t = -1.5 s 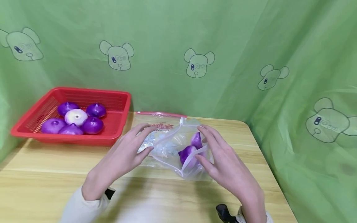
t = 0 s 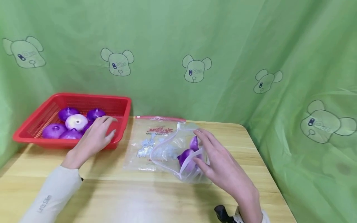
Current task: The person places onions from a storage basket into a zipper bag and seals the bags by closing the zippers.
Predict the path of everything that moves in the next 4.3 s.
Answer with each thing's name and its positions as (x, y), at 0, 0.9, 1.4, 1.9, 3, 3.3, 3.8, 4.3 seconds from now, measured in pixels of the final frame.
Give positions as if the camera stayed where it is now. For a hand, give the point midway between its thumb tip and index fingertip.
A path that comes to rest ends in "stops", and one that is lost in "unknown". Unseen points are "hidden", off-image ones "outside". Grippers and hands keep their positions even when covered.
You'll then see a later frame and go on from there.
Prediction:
purple onion: (88, 129) (98, 129) (99, 130) (101, 124) (115, 119) (130, 120) (150, 135) (164, 146)
left hand: (126, 126) (114, 126) (113, 130) (115, 123) (128, 116) (142, 119) (164, 136) (179, 144)

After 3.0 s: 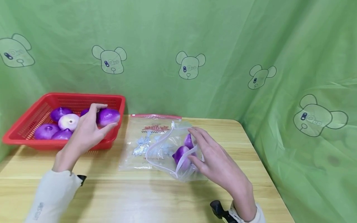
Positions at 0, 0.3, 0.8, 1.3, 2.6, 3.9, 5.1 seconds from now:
translucent zipper bag: (176, 154) (176, 153) (176, 153) (176, 154) (180, 155) (178, 156) (188, 150)
purple onion: (182, 157) (182, 157) (182, 157) (182, 157) (182, 157) (182, 157) (191, 154)
purple onion: (108, 118) (122, 119) (143, 134) (157, 145) (163, 155) (168, 155) (175, 145)
left hand: (122, 115) (136, 117) (158, 134) (172, 142) (173, 150) (157, 156) (171, 137)

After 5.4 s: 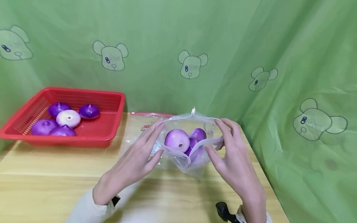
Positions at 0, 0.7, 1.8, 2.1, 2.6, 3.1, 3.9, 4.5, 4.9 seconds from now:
translucent zipper bag: (190, 143) (192, 149) (188, 151) stops
purple onion: (192, 149) (197, 159) stops
purple onion: (177, 141) (182, 154) stops
purple onion: (62, 132) (62, 132) hidden hidden (72, 130) (75, 131) (83, 125) (96, 116) (112, 112)
left hand: (172, 137) (157, 130) (93, 121) (90, 123) (82, 132) (87, 130) (95, 126) (108, 112) (122, 109)
right hand: (219, 134) (218, 134) (210, 135) stops

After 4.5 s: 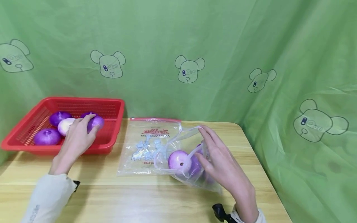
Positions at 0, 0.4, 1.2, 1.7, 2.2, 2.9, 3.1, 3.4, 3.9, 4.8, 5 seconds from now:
translucent zipper bag: (187, 158) (187, 158) (186, 158) (184, 159) (183, 160) (180, 153) (180, 153) (184, 152) (188, 160) (195, 160) (194, 161)
purple onion: (179, 162) (179, 162) (179, 162) (179, 162) (173, 159) (166, 156) (168, 157) (171, 152) (177, 157) (184, 158) (184, 161)
purple onion: (94, 124) (109, 120) (138, 134) (159, 144) (168, 156) (177, 151) (186, 157) (189, 155) (195, 164) (203, 169) (203, 170)
left hand: (107, 119) (120, 116) (149, 131) (172, 146) (179, 155) (172, 157) (172, 157) (174, 162) (180, 162) (185, 165) (183, 164)

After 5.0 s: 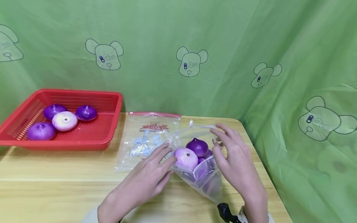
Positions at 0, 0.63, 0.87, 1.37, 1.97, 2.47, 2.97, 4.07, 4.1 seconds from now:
purple onion: (185, 160) (184, 158) (184, 161) (192, 171) stops
left hand: (184, 163) (178, 161) (178, 162) (178, 158) (149, 143) (127, 133) (109, 123) (73, 116) (73, 116)
right hand: (222, 135) (219, 131) (214, 136) (213, 142) (214, 140) stops

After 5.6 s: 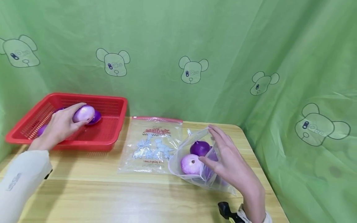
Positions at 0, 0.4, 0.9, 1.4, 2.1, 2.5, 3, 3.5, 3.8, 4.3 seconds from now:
translucent zipper bag: (198, 160) (199, 160) (198, 160) (197, 160) (196, 159) (193, 158) (183, 155) (190, 166) (195, 162) (203, 153)
purple onion: (191, 165) (191, 165) (191, 165) (191, 165) (191, 165) (191, 165) (176, 163) (185, 175) (192, 175) (205, 170)
pale purple-white onion: (84, 115) (87, 111) (106, 114) (138, 123) (186, 151) (195, 162) (194, 161) (201, 167) (208, 163) (222, 155)
left hand: (98, 113) (101, 109) (116, 114) (148, 123) (196, 149) (199, 149) (178, 132) (186, 146) (185, 144) (184, 134)
right hand: (213, 142) (213, 141) (213, 141) (213, 142) (211, 135) (210, 134) (209, 134) (210, 140) (216, 171) (246, 160)

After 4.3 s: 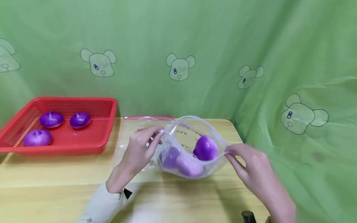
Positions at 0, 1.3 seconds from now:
translucent zipper bag: (191, 149) (208, 139)
pale purple-white onion: (206, 149) (218, 141)
left hand: (172, 131) (182, 135)
right hand: (233, 152) (181, 132)

